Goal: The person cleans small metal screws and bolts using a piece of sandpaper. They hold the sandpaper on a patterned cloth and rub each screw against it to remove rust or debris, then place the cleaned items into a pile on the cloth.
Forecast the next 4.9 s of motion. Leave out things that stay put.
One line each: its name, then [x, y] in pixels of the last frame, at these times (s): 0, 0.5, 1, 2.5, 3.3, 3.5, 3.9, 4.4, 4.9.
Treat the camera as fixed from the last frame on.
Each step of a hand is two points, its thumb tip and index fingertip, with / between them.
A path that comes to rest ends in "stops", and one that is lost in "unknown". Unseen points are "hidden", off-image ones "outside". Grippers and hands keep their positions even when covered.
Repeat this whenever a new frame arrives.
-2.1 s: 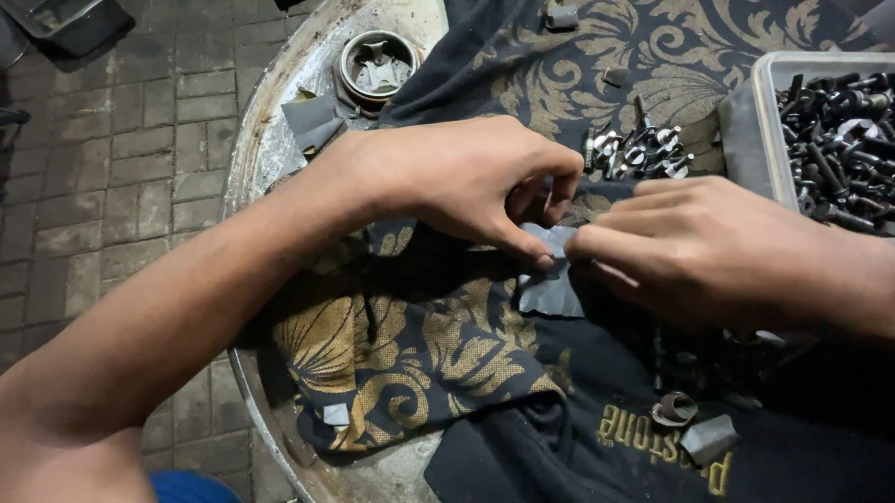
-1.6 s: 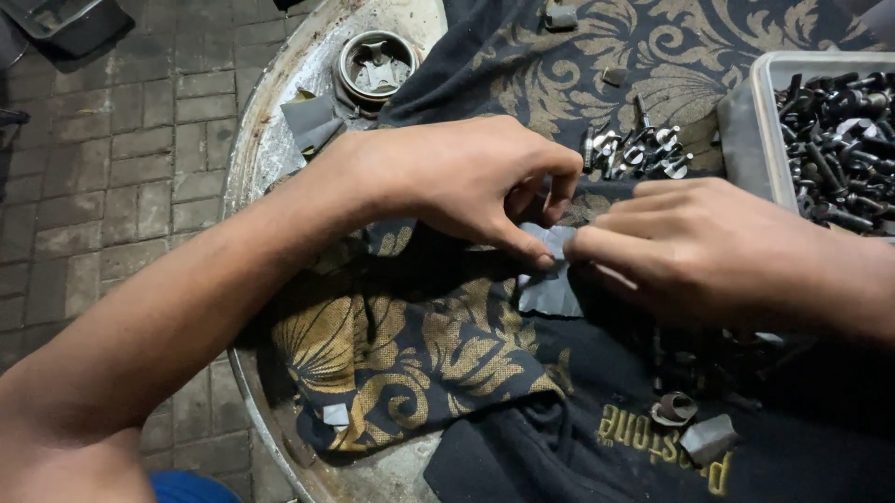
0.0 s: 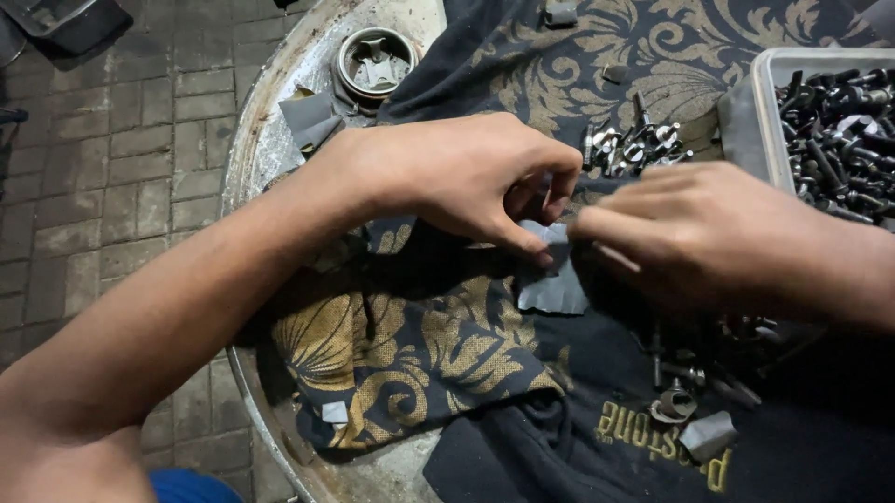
right hand: [604, 257]/[591, 245] [587, 273]/[583, 265] [588, 268]/[592, 267] [593, 285]/[591, 280] [593, 285]/[605, 286] [602, 257]/[604, 259] [597, 278]/[592, 279] [691, 195]/[673, 218] [613, 240]/[618, 226]

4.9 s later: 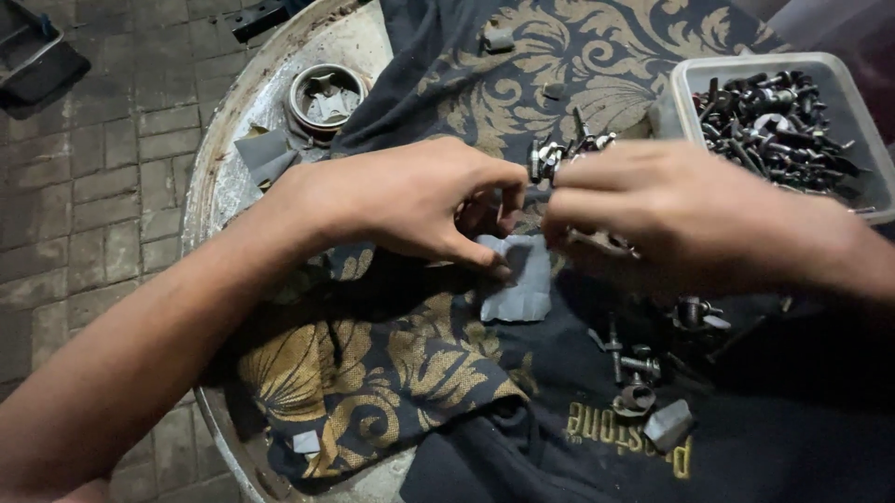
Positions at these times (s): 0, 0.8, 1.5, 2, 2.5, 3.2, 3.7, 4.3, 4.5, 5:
right hand: [557, 247]/[560, 234] [553, 266]/[533, 237] [546, 260]/[528, 228] [550, 257]/[534, 226] [549, 262]/[532, 229] [540, 286]/[546, 275] [543, 273]/[528, 255] [541, 283]/[547, 273] [541, 272]/[538, 257] [560, 253]/[522, 223]

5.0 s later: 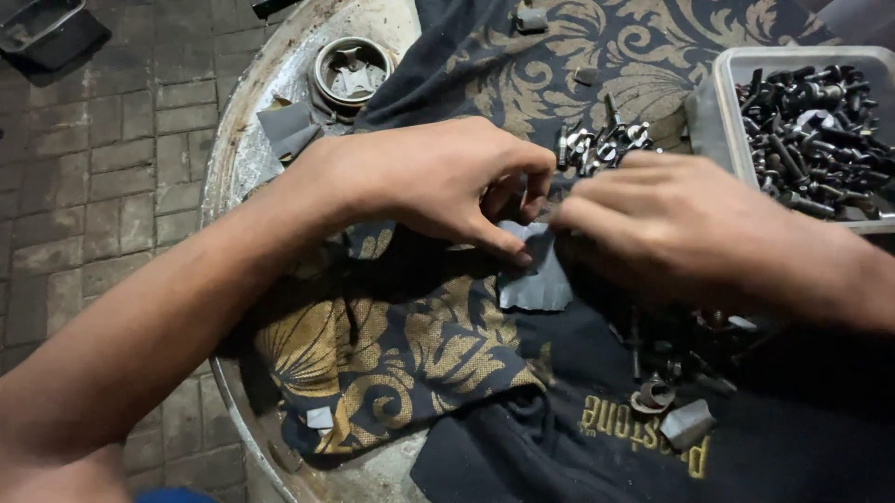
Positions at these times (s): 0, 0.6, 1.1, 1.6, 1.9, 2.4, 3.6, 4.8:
right hand: [586, 243]/[548, 210] [572, 265]/[563, 247] [577, 247]/[561, 219] [585, 257]/[568, 240] [579, 254]/[570, 233] [575, 267]/[580, 270] [567, 272]/[580, 272] [573, 285]/[560, 270]

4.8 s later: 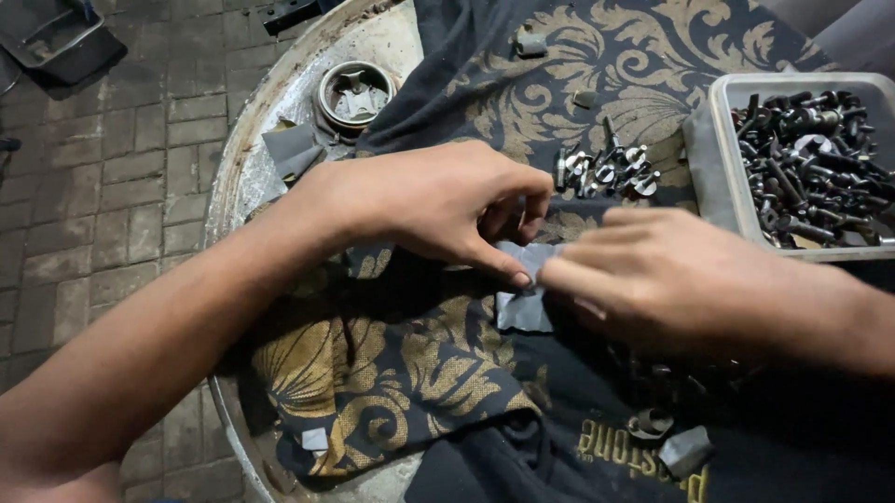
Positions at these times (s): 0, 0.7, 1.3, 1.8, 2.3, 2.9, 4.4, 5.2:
right hand: [570, 307]/[557, 291] [570, 295]/[571, 288] [565, 300]/[579, 299] [574, 285]/[568, 275] [568, 291]/[567, 281] [578, 262]/[574, 245] [578, 290]/[577, 285] [578, 294]/[580, 285]

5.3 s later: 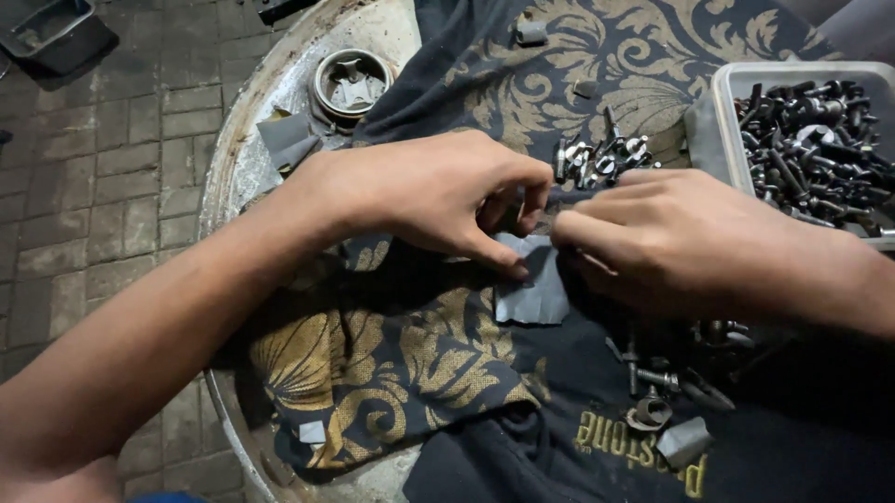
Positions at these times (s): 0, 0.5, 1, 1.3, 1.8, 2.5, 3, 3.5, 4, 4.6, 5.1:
right hand: [579, 269]/[581, 249] [576, 280]/[578, 273] [575, 300]/[578, 293] [569, 289]/[581, 285] [580, 274]/[578, 265] [570, 294]/[580, 285] [576, 264]/[570, 252] [585, 257]/[570, 244] [571, 294]/[581, 285] [576, 288]/[570, 276] [573, 282]/[580, 278]

